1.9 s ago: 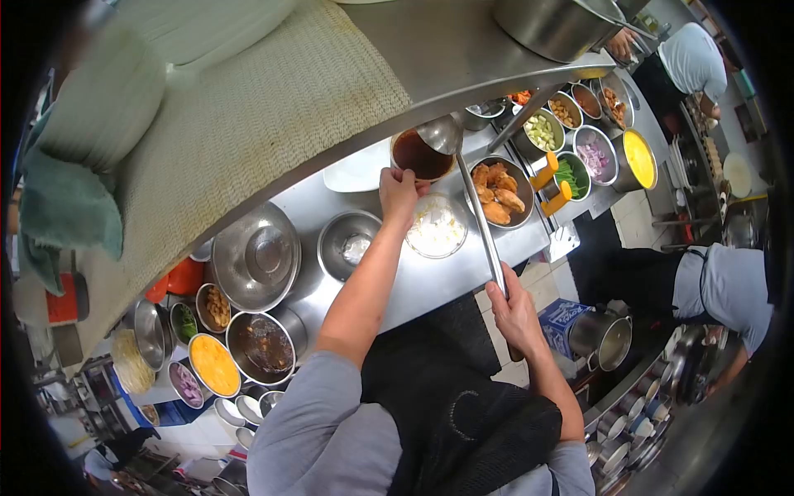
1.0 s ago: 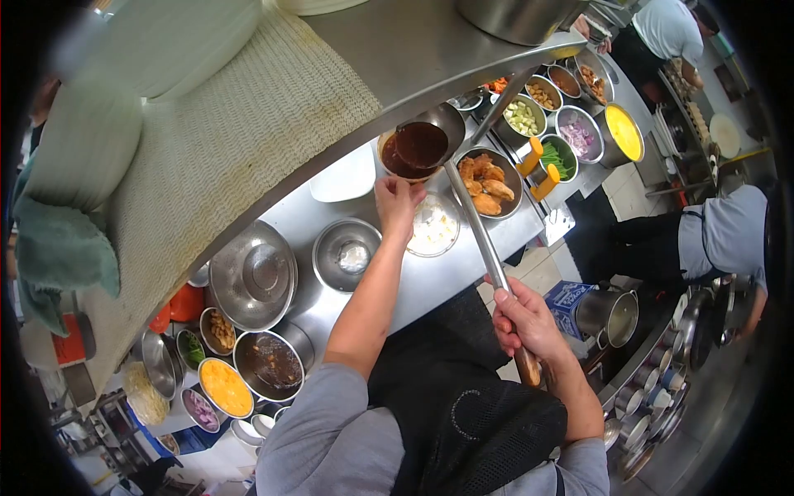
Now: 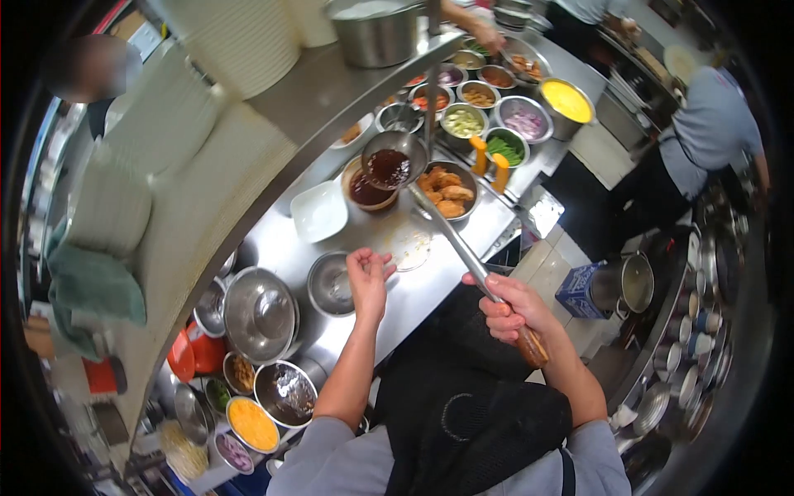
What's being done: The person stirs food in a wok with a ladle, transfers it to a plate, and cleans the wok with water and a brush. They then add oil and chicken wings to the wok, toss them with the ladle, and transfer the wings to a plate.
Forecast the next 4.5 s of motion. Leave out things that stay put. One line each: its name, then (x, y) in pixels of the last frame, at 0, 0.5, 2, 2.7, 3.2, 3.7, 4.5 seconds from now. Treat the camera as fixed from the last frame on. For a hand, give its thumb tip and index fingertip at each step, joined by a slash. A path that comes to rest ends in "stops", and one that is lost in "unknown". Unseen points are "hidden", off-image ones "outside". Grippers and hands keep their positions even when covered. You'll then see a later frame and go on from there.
long metal ladle with wooden handle: (447, 231) (639, 424) (620, 492) outside (614, 493) outside outside
steel chicken wing bowl: (445, 191) (445, 191) hidden (444, 190) (520, 247) (658, 440) (660, 473)
chicken wings: (444, 191) (444, 191) hidden (435, 188) (505, 239) (657, 435) (634, 490)
left hand: (378, 253)/(372, 248) (567, 356)/(567, 351) (613, 470)/(618, 470) (445, 203)/(436, 208) (499, 258)/(498, 252) (648, 430)/(651, 423) (652, 456)/(655, 453)
right hand: (494, 277)/(470, 280) (616, 465)/(609, 452) outside (593, 495)/outside (595, 495)/(605, 495) outside outside

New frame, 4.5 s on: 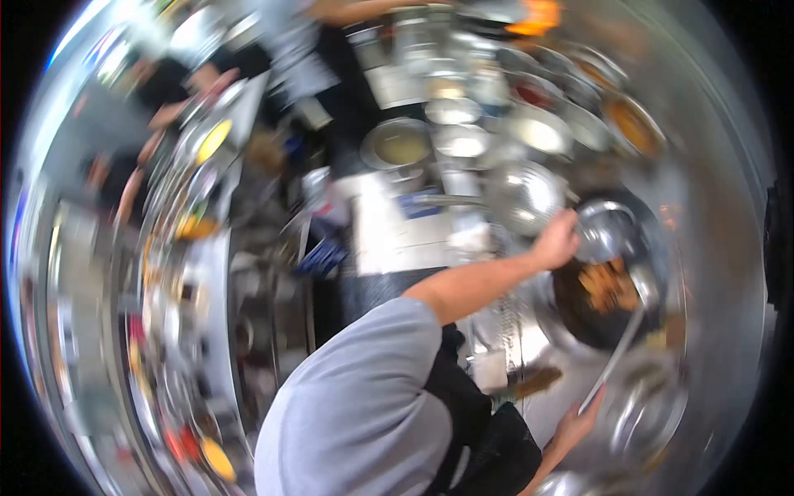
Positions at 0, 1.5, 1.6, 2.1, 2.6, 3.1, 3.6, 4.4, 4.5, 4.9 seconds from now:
long metal ladle with wooden handle: (624, 345) (597, 392) (595, 412) (614, 338) (599, 341) (556, 372) (545, 379) (551, 363) (582, 357) (581, 370)
black wok: (608, 273) (608, 273) (608, 273) (608, 273) (613, 271) (590, 285) (578, 289) (569, 287) stops
chicken wings: (608, 285) (580, 288) (590, 295) (615, 257) (588, 281) (601, 294) (586, 285) (587, 267) (585, 271) (567, 278)
white cloth: (476, 242) (476, 242) (476, 242) (501, 248) (544, 288) (527, 313) (504, 296) (484, 293) stops
left hand: (569, 231)/(568, 224) (428, 245)/(431, 237) (469, 241)/(469, 225) (508, 231)/(517, 237) (563, 288)/(562, 290) (541, 314)/(540, 315) (516, 304)/(517, 305) (494, 300)/(504, 296) stops
right hand: (582, 400)/(606, 380) (565, 460)/(591, 434) (561, 476)/(590, 451) (582, 367)/(598, 360) (562, 398)/(584, 381) (524, 436)/(550, 417) (513, 454)/(539, 433) (492, 430)/(519, 422) (522, 410)/(548, 405) (513, 418)/(538, 415)

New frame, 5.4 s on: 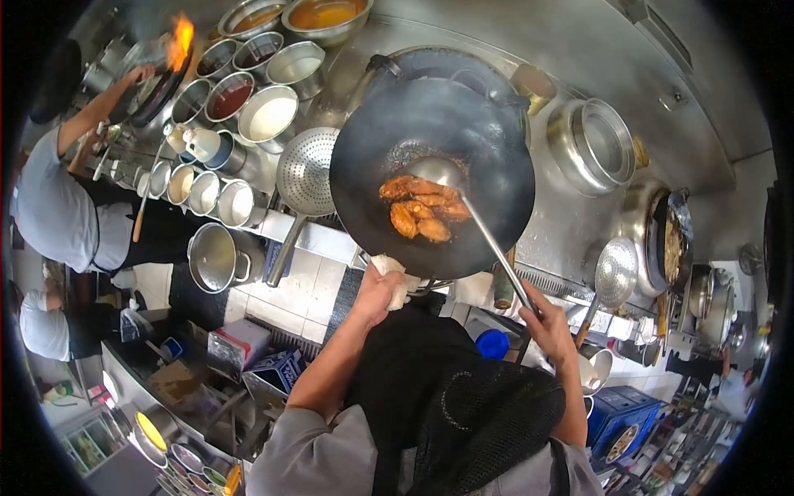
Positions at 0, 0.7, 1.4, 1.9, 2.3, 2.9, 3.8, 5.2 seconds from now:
long metal ladle with wooden handle: (489, 241) (494, 264) (481, 261) (474, 221) (492, 280) (469, 199) (469, 233) (499, 138)
black wok: (432, 179) (433, 164) (433, 160) (427, 175) (425, 172) (427, 171) (427, 171) (442, 121)
chicken wings: (422, 207) (429, 170) (422, 153) (438, 107) (419, 158) (427, 174) (424, 149) (439, 112)
white cloth: (391, 279) (403, 257) (399, 245) (391, 283) (393, 269) (393, 266) (393, 270) (415, 199)
left hand: (403, 276)/(401, 257) (414, 244)/(413, 231) (407, 236)/(406, 229) (401, 271)/(400, 256) (405, 257)/(403, 245) (399, 259)/(396, 242) (399, 263)/(394, 247) (423, 191)/(420, 183)
right hand: (524, 308)/(528, 279) (546, 340)/(548, 307) (528, 334)/(530, 300) (503, 298)/(510, 267) (549, 353)/(544, 319) (526, 278)/(520, 248) (507, 309)/(513, 279) (506, 193)/(512, 174)

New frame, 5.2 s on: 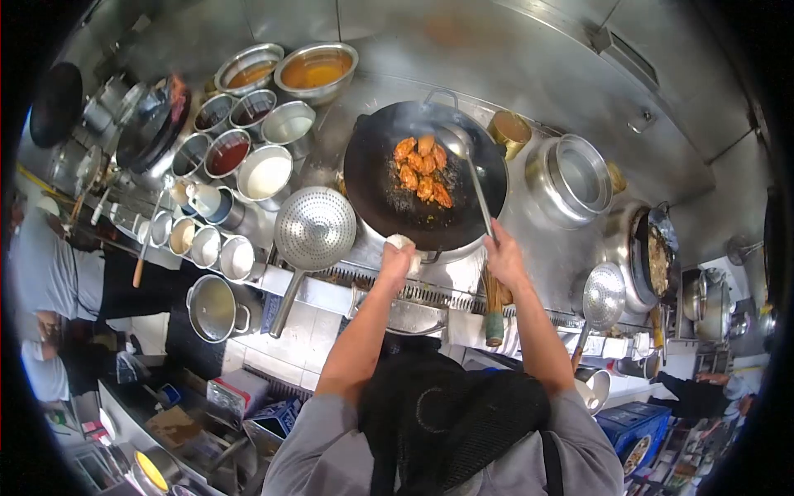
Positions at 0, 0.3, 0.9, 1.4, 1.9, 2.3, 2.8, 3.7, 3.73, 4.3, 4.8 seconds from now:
long metal ladle with wooden handle: (478, 188) (467, 216) (496, 291) (480, 298) (472, 258) (491, 294) (481, 305) (467, 269) (468, 279) (473, 289) (476, 247)
black wok: (426, 176) (429, 176) (434, 209) (431, 215) (427, 213) (428, 216) (425, 224) (418, 225) (415, 230) (416, 227) (422, 205)
chicken wings: (422, 169) (424, 205) (439, 211) (422, 198) (428, 169) (422, 224) (422, 200) (425, 171) (424, 170) (427, 172) (429, 153)
white cloth: (404, 252) (404, 251) (428, 288) (403, 293) (402, 315) (407, 280) (402, 303) (389, 325) (388, 331) (386, 326) (396, 308)
left hand: (412, 243)/(408, 236) (416, 243)/(411, 236) (435, 272)/(436, 270) (413, 292)/(413, 286) (410, 305)/(409, 294) (419, 263)/(422, 265) (409, 294)/(409, 288) (398, 312)/(398, 304) (398, 317)/(397, 307) (397, 313)/(398, 305) (405, 293)/(404, 283)
right hand: (487, 239)/(492, 220) (504, 255)/(499, 232) (553, 328)/(546, 303) (535, 346)/(529, 317) (505, 312)/(508, 283) (548, 342)/(541, 315) (538, 356)/(531, 328) (505, 325)/(505, 299) (510, 334)/(508, 307) (516, 337)/(513, 308) (502, 313)/(509, 287)

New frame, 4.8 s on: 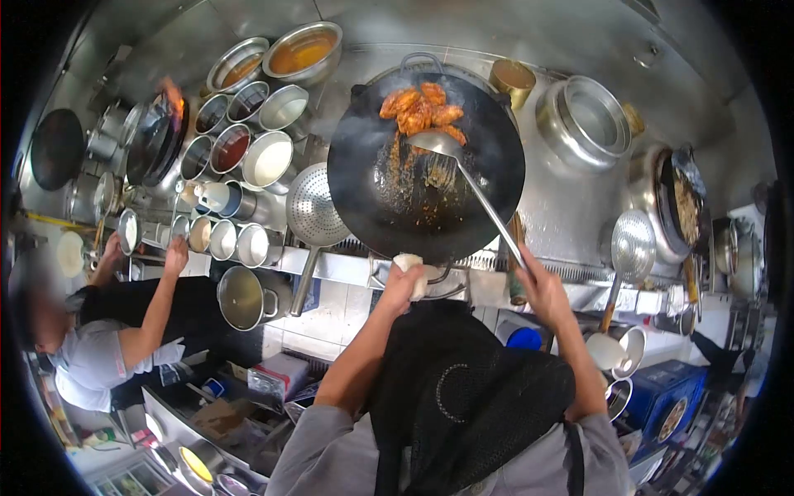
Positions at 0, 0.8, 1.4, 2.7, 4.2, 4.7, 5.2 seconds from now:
long metal ladle with wooden handle: (484, 201) (328, 57) (464, 130) (491, 216) (456, 235) (449, 250) (479, 184)
black wok: (426, 165) (393, 125) (410, 136) (399, 188) (394, 183) (406, 138) (427, 148)
chicken wings: (422, 110) (410, 144) (425, 147) (406, 158) (415, 169) (405, 190) (407, 105)
white cloth: (412, 273) (417, 215) (427, 226) (400, 272) (403, 246) (388, 251) (391, 244)
left hand: (420, 257)/(418, 247) (423, 201)/(421, 200) (431, 215)/(425, 208) (408, 264)/(409, 255) (407, 228)/(415, 228) (396, 240)/(385, 223) (397, 235)/(394, 223)
right hand: (519, 269)/(524, 240) (360, 83)/(361, 63) (493, 191)/(497, 162) (510, 308)/(520, 279) (488, 259)/(488, 268) (478, 270)/(483, 281) (512, 218)/(492, 202)

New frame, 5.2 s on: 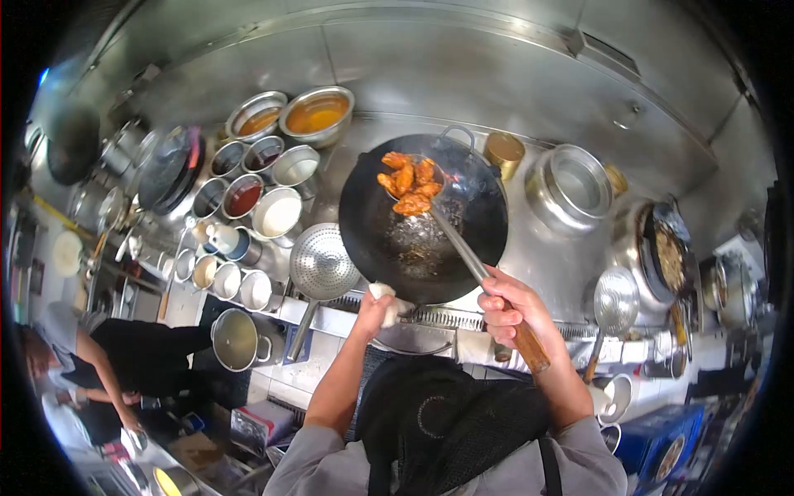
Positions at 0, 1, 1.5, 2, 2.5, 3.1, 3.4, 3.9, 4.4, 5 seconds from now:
long metal ladle with wooden handle: (464, 250) (465, 270) (477, 277) (477, 280) (477, 276) (494, 285) (487, 286) (505, 232) (478, 260) (348, 401)
black wok: (423, 218) (433, 218) (433, 218) (433, 218) (433, 218) (423, 222) (416, 199) (428, 216) (415, 207) (415, 207)
chicken wings: (409, 182) (419, 234) (435, 234) (412, 244) (409, 234) (446, 233) (439, 238) (435, 145) (418, 199) (278, 430)
white cloth: (386, 303) (384, 355) (386, 342) (362, 405) (373, 364) (408, 290) (393, 303) (391, 306) (391, 282) (377, 451)
left hand: (391, 295)/(389, 284) (382, 338)/(380, 333) (390, 329)/(383, 320) (356, 391)/(351, 388) (353, 353)/(366, 347) (414, 275)/(414, 271) (396, 296)/(384, 278) (394, 299)/(386, 284) (386, 264)/(389, 266) (359, 453)/(365, 448)
right hand: (490, 278)/(475, 266) (485, 268)/(482, 275) (489, 279)/(496, 288) (504, 284)/(503, 287) (505, 276)/(505, 282) (521, 297)/(525, 307) (512, 294)/(515, 300) (553, 280)/(528, 256) (517, 293)/(496, 277) (395, 384)/(379, 383)

